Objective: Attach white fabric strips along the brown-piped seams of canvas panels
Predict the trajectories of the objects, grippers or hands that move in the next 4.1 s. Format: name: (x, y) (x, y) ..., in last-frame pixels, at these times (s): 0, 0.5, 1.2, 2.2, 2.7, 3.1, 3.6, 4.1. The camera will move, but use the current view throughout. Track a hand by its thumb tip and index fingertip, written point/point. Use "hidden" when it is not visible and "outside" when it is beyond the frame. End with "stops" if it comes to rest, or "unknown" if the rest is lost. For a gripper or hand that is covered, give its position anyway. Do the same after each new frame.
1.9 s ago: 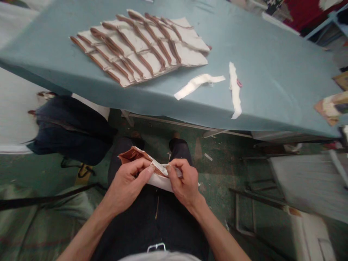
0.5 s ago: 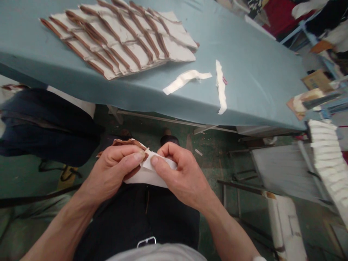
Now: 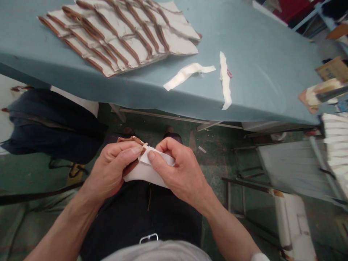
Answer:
brown-piped canvas panel: (141, 171) (148, 169) (133, 153) (141, 172) (141, 187) (142, 187) (144, 184) (143, 184)
white fabric strip: (151, 157) (160, 155) (154, 164) (161, 181) (162, 200) (155, 203) (157, 197) (153, 194)
left hand: (148, 153)/(142, 163) (149, 159)/(149, 161) (147, 162)/(152, 165) (134, 151)/(135, 161) (141, 168)/(142, 184) (136, 167)/(132, 186) (136, 166)/(143, 175) (124, 164)/(136, 163)
right hand: (149, 153)/(159, 161) (151, 152)/(160, 160) (150, 150)/(157, 163) (169, 203)/(177, 209) (132, 190)/(139, 151) (132, 186)/(165, 162) (144, 164)/(162, 162) (138, 163)/(154, 164)

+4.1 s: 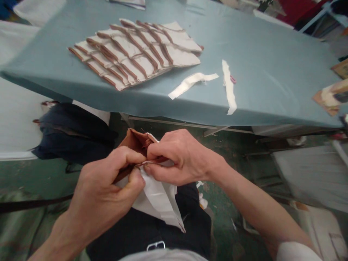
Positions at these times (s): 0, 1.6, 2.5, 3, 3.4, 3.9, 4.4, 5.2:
brown-piped canvas panel: (150, 186) (148, 185) (147, 188) (152, 187) (162, 195) (159, 195) (154, 206) (168, 180)
white fabric strip: (159, 196) (161, 201) (156, 213) (156, 244) (157, 219) (153, 218) (162, 242) hidden
left hand: (133, 167)/(144, 166) (137, 172)/(145, 161) (148, 179)/(149, 183) (156, 204)/(128, 223) (138, 186)/(128, 190) (145, 178)/(125, 196) (142, 213)/(128, 242) (154, 150)/(160, 146)
right hand: (145, 166)/(160, 167) (142, 168)/(161, 174) (156, 179)/(161, 186) (153, 212)/(161, 215) (151, 185)/(159, 186) (147, 185)/(153, 186) (151, 217)/(162, 193) (170, 166)/(184, 160)

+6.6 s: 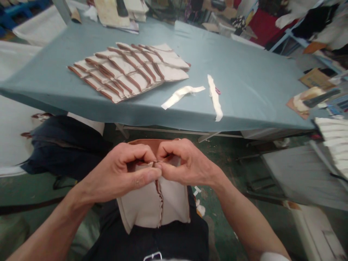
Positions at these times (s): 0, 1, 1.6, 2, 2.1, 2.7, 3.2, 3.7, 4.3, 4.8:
brown-piped canvas panel: (155, 190) (149, 191) (154, 187) (159, 184) (160, 186) (153, 175) (150, 181) (155, 173) (144, 192) (143, 190)
left hand: (157, 166)/(147, 178) (135, 169)/(140, 177) (130, 176)/(152, 171) (132, 174)/(157, 165) (133, 173)/(155, 166) (145, 170)/(146, 175) (149, 172)/(137, 175) (151, 175)/(138, 191) (137, 181)/(130, 197) (149, 166)/(131, 183)
right hand: (153, 168)/(168, 169) (154, 169)/(162, 170) (145, 190)/(157, 174) (151, 160)/(157, 170) (151, 165)/(159, 171) (157, 168)/(158, 174) (153, 171)/(155, 179) (158, 176)/(160, 181) (142, 186)/(161, 174) (147, 174)/(163, 175)

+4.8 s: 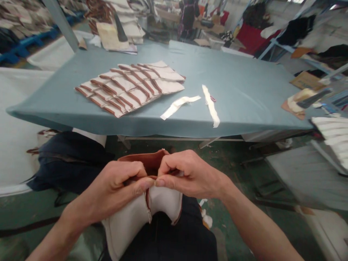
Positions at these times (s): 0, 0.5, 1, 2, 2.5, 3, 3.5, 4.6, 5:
brown-piped canvas panel: (147, 199) (156, 198) (169, 200) (160, 197) (158, 197) (159, 196) (163, 195) (160, 195) (158, 195)
right hand: (149, 184)/(165, 184) (172, 178)/(179, 170) (157, 185)/(170, 178) (154, 172)/(159, 169) (158, 168)/(158, 171) (158, 169)/(158, 170) (163, 164)/(161, 171) (156, 168)/(159, 169) (151, 173)/(154, 174)

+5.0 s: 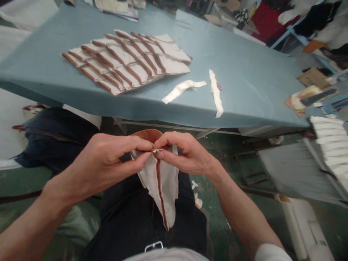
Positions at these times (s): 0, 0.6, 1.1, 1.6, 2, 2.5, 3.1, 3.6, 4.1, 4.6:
brown-piped canvas panel: (159, 178) (156, 180) (153, 181) (156, 181) (157, 182) (154, 183) (153, 178) (154, 176) (157, 178) (157, 179)
left hand: (148, 154)/(155, 155) (144, 157)/(141, 172) (144, 157)/(136, 169) (145, 158)/(146, 168) (144, 159)/(141, 171) (143, 162)/(142, 170) (141, 152)/(141, 163) (139, 161)/(152, 162) (141, 166)/(150, 157) (153, 168)/(138, 179)
right hand: (152, 155)/(155, 157) (152, 159)/(151, 163) (147, 164)/(151, 167) (148, 165)/(160, 166) (146, 169)/(161, 165) (148, 162)/(155, 164) (153, 156)/(158, 158) (153, 167)/(160, 162) (162, 167)/(163, 168) (161, 172)/(161, 175)

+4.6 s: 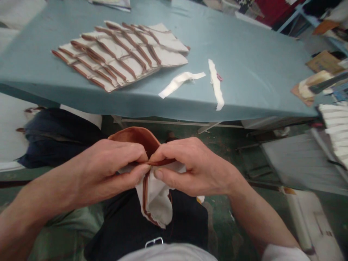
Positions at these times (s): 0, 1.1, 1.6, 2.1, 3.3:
brown-piped canvas panel: (150, 177) (149, 181) (154, 180) (160, 166) (151, 118)
left hand: (146, 166)/(131, 178) (130, 152)/(132, 179) (148, 155)/(139, 172) (147, 143)/(137, 160) (156, 108)/(156, 109)
right hand: (154, 170)/(155, 173) (143, 177)/(161, 171) (145, 161)/(161, 161) (143, 135)/(161, 145) (161, 95)/(162, 97)

